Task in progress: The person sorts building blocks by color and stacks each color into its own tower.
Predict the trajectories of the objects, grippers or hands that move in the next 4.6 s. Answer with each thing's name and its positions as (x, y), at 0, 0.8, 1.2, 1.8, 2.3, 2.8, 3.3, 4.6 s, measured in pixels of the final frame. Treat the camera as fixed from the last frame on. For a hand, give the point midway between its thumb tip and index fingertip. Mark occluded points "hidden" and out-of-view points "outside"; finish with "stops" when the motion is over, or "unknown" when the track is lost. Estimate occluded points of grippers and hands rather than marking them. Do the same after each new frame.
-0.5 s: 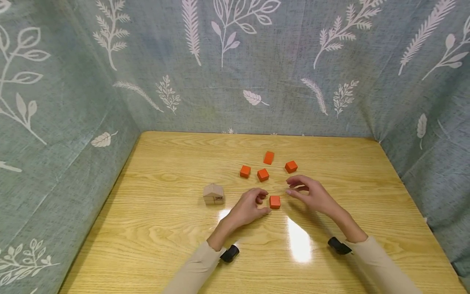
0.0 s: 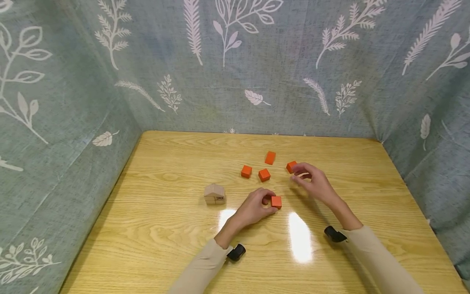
orange cube block: (292, 167) (292, 167) (292, 169) (292, 177) (292, 189) (290, 200) stops
right hand: (287, 173) (287, 166) (287, 169) (287, 177) (286, 191) (284, 201) stops

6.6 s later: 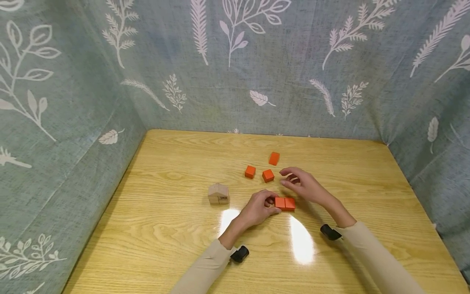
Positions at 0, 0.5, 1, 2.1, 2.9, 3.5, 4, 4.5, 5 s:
orange cube block: (268, 176) (268, 176) (270, 178) (289, 187) (283, 200) stops
right hand: (276, 178) (265, 175) (266, 177) (285, 188) (280, 201) (278, 202) (282, 187) (276, 174) (264, 169)

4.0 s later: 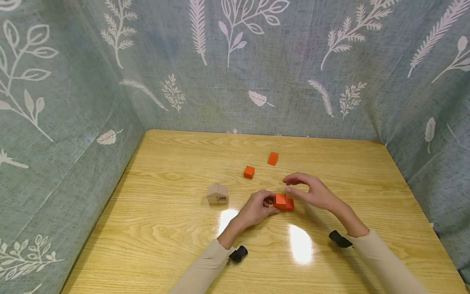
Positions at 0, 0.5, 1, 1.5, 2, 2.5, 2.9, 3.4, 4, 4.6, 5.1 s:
orange cube block: (249, 172) (249, 172) (249, 172) (249, 172) (248, 174) (250, 175) (258, 173) (270, 174) (281, 180) (292, 190) (292, 200)
right hand: (281, 187) (275, 174) (263, 169) (250, 170) (245, 173) (245, 175) (252, 174) (264, 176) (276, 182) (287, 193) (286, 202)

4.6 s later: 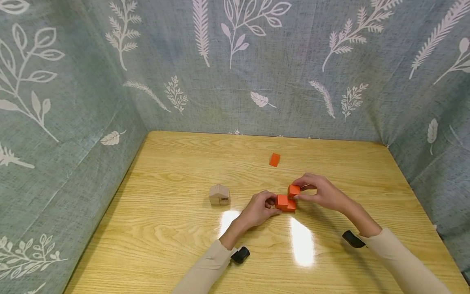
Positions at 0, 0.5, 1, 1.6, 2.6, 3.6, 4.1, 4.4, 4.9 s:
orange cube block: (294, 191) (294, 201) stops
right hand: (289, 193) (288, 203) (288, 205) (288, 198) (278, 162) (269, 159) (270, 161) (272, 163) (278, 168)

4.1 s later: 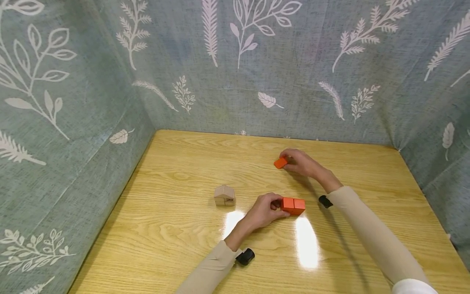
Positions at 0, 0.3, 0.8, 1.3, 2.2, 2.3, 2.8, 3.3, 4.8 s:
orange triangular roof block: (281, 163) (283, 163) (287, 168) (294, 173) (299, 191) (298, 194) (294, 201) stops
left hand: (284, 210) (284, 210) (284, 210) (284, 210) (284, 210) (284, 210) (284, 209) (285, 210) (266, 192)
right hand: (277, 163) (279, 164) (285, 169) (291, 176) (296, 194) (295, 197) (292, 203) (290, 203) (308, 185)

